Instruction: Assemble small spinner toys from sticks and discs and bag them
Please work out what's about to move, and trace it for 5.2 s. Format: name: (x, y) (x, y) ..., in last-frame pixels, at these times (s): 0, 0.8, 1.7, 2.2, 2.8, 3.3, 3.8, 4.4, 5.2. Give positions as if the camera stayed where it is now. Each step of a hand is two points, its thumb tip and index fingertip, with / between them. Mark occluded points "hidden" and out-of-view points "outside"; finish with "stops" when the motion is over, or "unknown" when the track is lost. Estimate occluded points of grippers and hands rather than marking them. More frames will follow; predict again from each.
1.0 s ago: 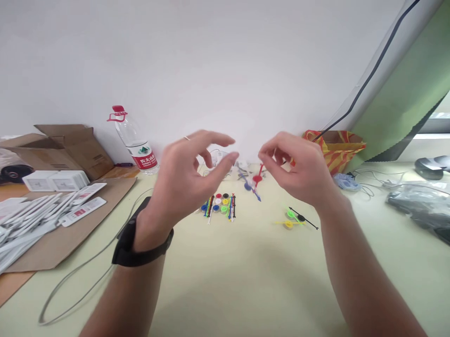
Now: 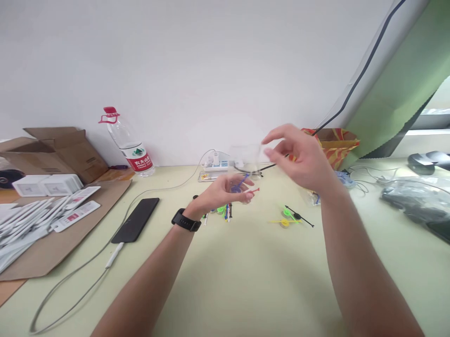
clear plastic bag of spinners: (243, 183) (249, 216) stops
green spinner: (288, 213) (279, 190) (252, 196) (258, 205) (254, 216) stops
black spinner: (297, 216) (297, 216) (297, 216) (297, 216) (297, 216) (292, 205) (257, 180) (258, 202) (256, 203)
left hand: (253, 196)/(255, 185) (264, 228)/(258, 208) (263, 226)/(255, 212) (262, 226)/(256, 218) (265, 226)/(259, 211) (265, 228)/(258, 211) (265, 223)/(259, 214) stops
right hand: (270, 152)/(267, 150) (272, 185)/(274, 182) (256, 188)/(255, 191) (264, 200)/(264, 204) (274, 181)/(274, 183) (283, 201)/(282, 198) (260, 174)/(260, 174) (265, 193)/(262, 195) (263, 192)/(263, 198)

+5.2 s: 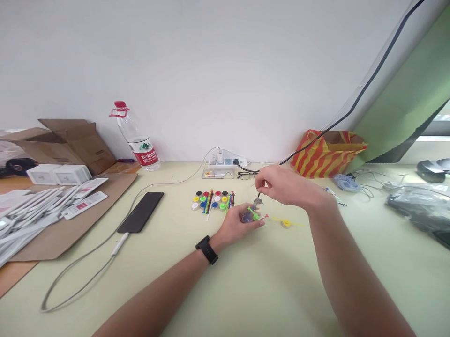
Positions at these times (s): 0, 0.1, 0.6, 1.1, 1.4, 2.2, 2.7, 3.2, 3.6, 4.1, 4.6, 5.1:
clear plastic bag of spinners: (252, 214) (252, 214) (254, 215) (251, 212) (251, 209) (250, 210) (256, 215) (252, 220) (241, 232) (241, 238) (240, 235) (242, 240)
green spinner: (255, 216) (255, 216) (256, 216) (254, 213) (252, 210) hidden hidden hidden (249, 240) (250, 249) (248, 246) (251, 251)
black spinner: (258, 200) (259, 200) (259, 213) (259, 210) (257, 207) (256, 208) hidden hidden hidden hidden hidden hidden
yellow spinner: (287, 224) (287, 224) (287, 224) (286, 221) (280, 208) (244, 200) (257, 213) (253, 215) (244, 230) (244, 234) (243, 231) (246, 235)
left hand: (265, 222)/(260, 214) (266, 223)/(261, 215) (267, 225)/(261, 215) (264, 221)/(259, 212) (264, 219)/(259, 211) (262, 213)/(258, 213) (265, 217)/(262, 213) (256, 203)/(258, 203) (244, 209)/(245, 209) (236, 208)/(235, 204) (228, 199)/(234, 201) (241, 211)/(241, 207)
right hand: (265, 190)/(265, 196) (267, 191)/(263, 196) (262, 188)/(256, 191) (283, 220)/(277, 215) (274, 204)/(273, 200) (248, 185)/(248, 190) (259, 165)/(260, 172) (263, 164)/(256, 173) (251, 210)/(247, 215) (253, 210)/(249, 206) (255, 211)/(247, 213) (248, 211)/(248, 218)

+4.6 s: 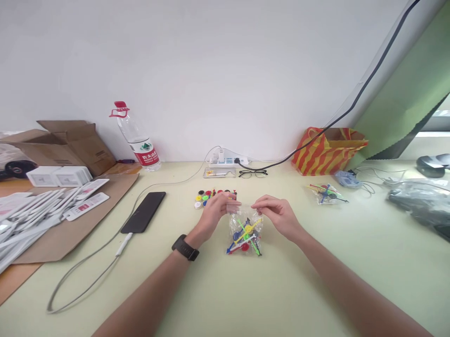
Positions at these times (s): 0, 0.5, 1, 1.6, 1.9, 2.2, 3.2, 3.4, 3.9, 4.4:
clear plastic bag of spinners: (245, 232) (247, 237) (250, 237) (250, 239) (253, 238) (249, 238) (248, 233) (247, 231) stops
green spinner: (253, 243) (256, 249) (260, 245) (260, 250) (263, 249) (258, 248) hidden hidden hidden hidden
yellow spinner: (248, 228) (251, 232) (254, 231) (254, 234) (257, 234) (253, 233) (252, 229) (251, 226) stops
left hand: (232, 197)/(237, 199) (245, 209)/(244, 205) (244, 211)/(243, 210) (245, 214)/(244, 215) (241, 209)/(240, 214) (245, 212)/(244, 210) (241, 211)/(241, 208) (242, 211)/(241, 203) (238, 207)/(239, 206) (239, 208)/(239, 208)
right hand: (258, 208)/(251, 211) (252, 209)/(252, 216) (253, 211)/(251, 213) (255, 212)/(256, 218) (260, 212)/(261, 216) (257, 212)/(257, 216) (261, 211)/(257, 211) (258, 210)/(254, 206) (258, 210)/(254, 207) (259, 212)/(256, 211)

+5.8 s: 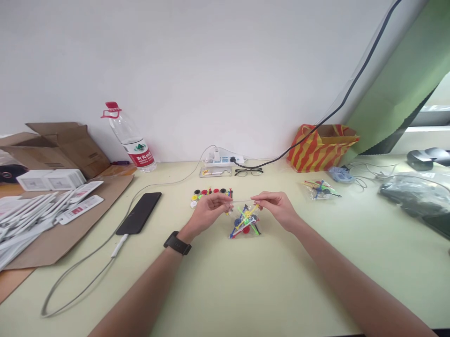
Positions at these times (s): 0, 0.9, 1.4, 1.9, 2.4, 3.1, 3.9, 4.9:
left hand: (233, 204)/(233, 202) (233, 204)/(233, 206) (232, 206)/(231, 206) (234, 207)/(232, 204) (236, 207)/(235, 213) (237, 209)/(231, 215) (232, 202)/(227, 208) (217, 192)/(216, 192)
right hand: (257, 202)/(251, 200) (251, 204)/(251, 207) (253, 204)/(253, 202) (256, 203)/(254, 206) (253, 205)/(254, 210) (254, 210)/(258, 214) (268, 213)/(270, 217) unknown

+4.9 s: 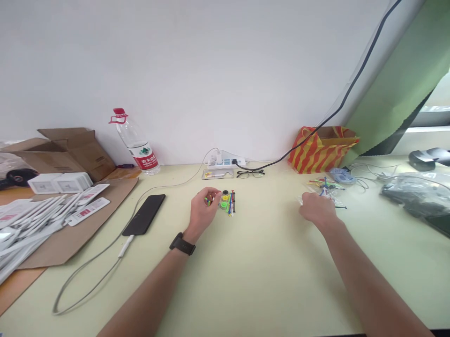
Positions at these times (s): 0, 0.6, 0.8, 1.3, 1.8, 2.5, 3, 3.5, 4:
green disc: (224, 205) (243, 220) (251, 226) (247, 224) (247, 224) (246, 217) (244, 219) stops
yellow disc: (225, 198) (243, 212) (253, 220) (250, 209) stops
black stick: (234, 202) (245, 207) (261, 228) (271, 237) stops
red stick: hidden (242, 207) (245, 210) (254, 219) (265, 229) (265, 229) (268, 210) (283, 200) (283, 200)
blue stick: hidden (239, 210) (256, 227) (259, 232) (259, 232) (259, 232) (259, 232) (258, 207) (265, 199)
yellow stick: hidden hidden hidden (253, 235) (253, 235) (253, 235) (260, 224) (265, 216) (270, 208)
left hand: (221, 194)/(220, 194) (248, 223)/(247, 203) (257, 234)/(261, 211) (236, 209)/(228, 190) (248, 225)/(249, 198) (245, 223)/(251, 214) (248, 229)/(251, 218) (250, 234)/(252, 227) (246, 227)/(247, 222)

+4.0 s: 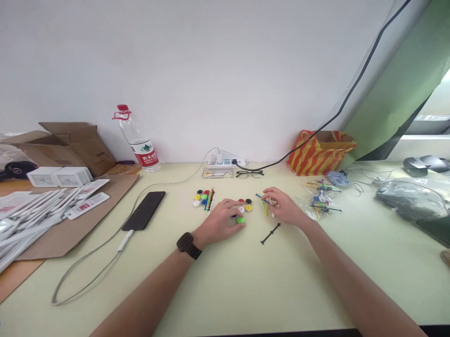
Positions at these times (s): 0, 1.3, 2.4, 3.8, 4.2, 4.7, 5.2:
green disc: (240, 220) (248, 224) (230, 203) (242, 209) (247, 223) (245, 220) (244, 220)
yellow stick: (267, 208) (276, 212) hidden hidden hidden hidden (269, 208)
green stick: hidden hidden (251, 208) (236, 212) (241, 228) (246, 228) (244, 222)
left hand: (244, 226)/(245, 221) (254, 231)/(253, 227) (237, 204)/(233, 202) (247, 213)/(247, 210) (245, 222)/(247, 222) (243, 223)/(244, 218) (244, 223)/(244, 218)
right hand: (271, 207)/(262, 203) (268, 204)/(266, 200) (257, 211)/(253, 209) (249, 209)/(246, 207) (255, 220)/(253, 222) (259, 221)/(255, 207) (265, 209)/(263, 211)

